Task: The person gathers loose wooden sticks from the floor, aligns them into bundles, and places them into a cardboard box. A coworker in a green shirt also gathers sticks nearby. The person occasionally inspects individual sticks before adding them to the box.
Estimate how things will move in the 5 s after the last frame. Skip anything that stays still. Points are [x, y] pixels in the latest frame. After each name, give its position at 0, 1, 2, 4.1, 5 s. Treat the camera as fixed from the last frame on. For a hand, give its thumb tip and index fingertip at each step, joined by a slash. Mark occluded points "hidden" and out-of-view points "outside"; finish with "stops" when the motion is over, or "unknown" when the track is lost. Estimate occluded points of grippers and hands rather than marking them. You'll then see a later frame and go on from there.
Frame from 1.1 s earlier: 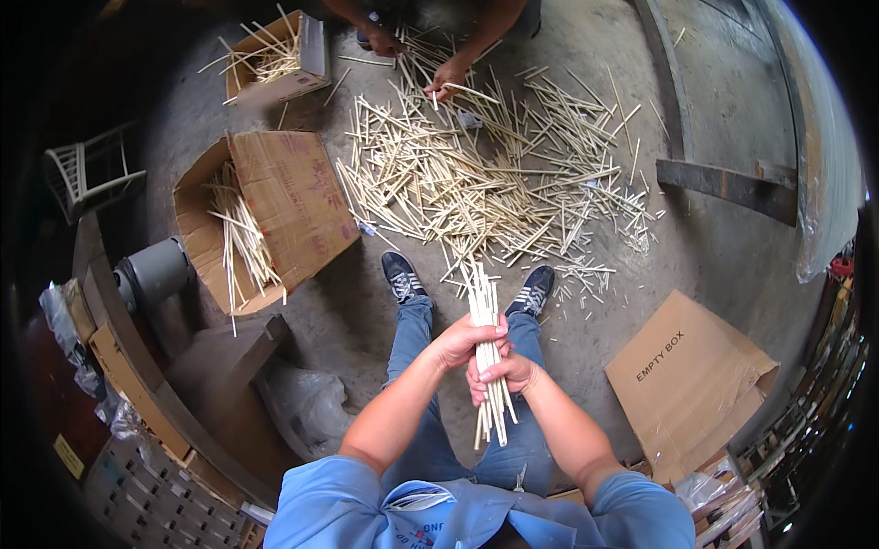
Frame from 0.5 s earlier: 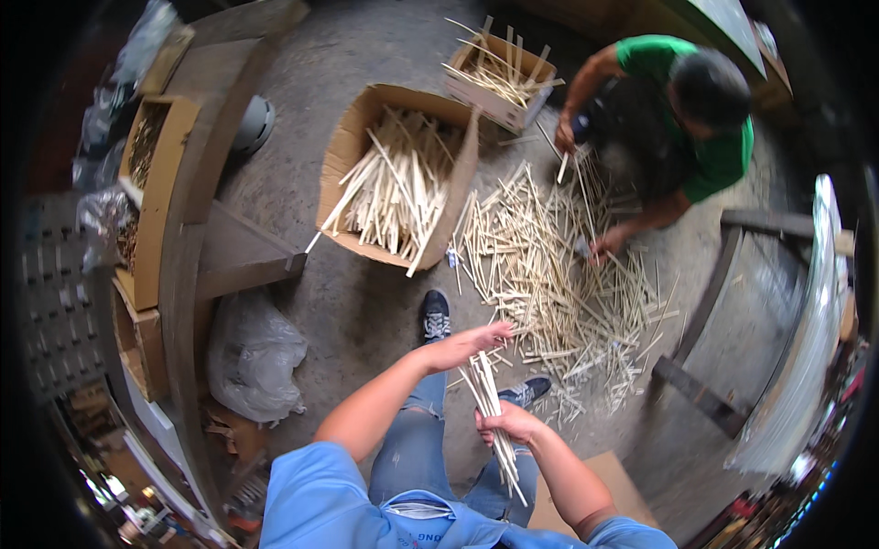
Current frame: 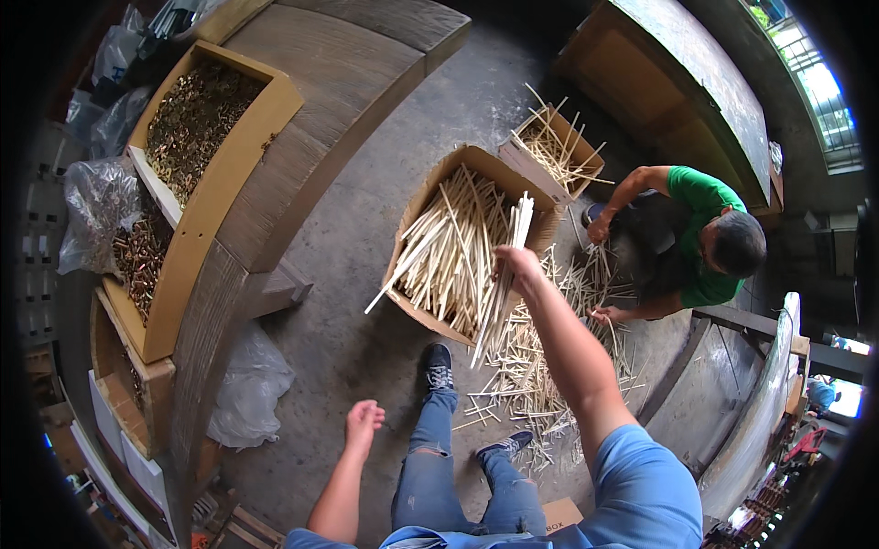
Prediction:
left hand: [375, 400]/[379, 398] [470, 493]/[469, 475] outside/[509, 546] [521, 533]/[519, 526] outside
right hand: [495, 247]/[495, 252] [654, 544]/[638, 538] unknown

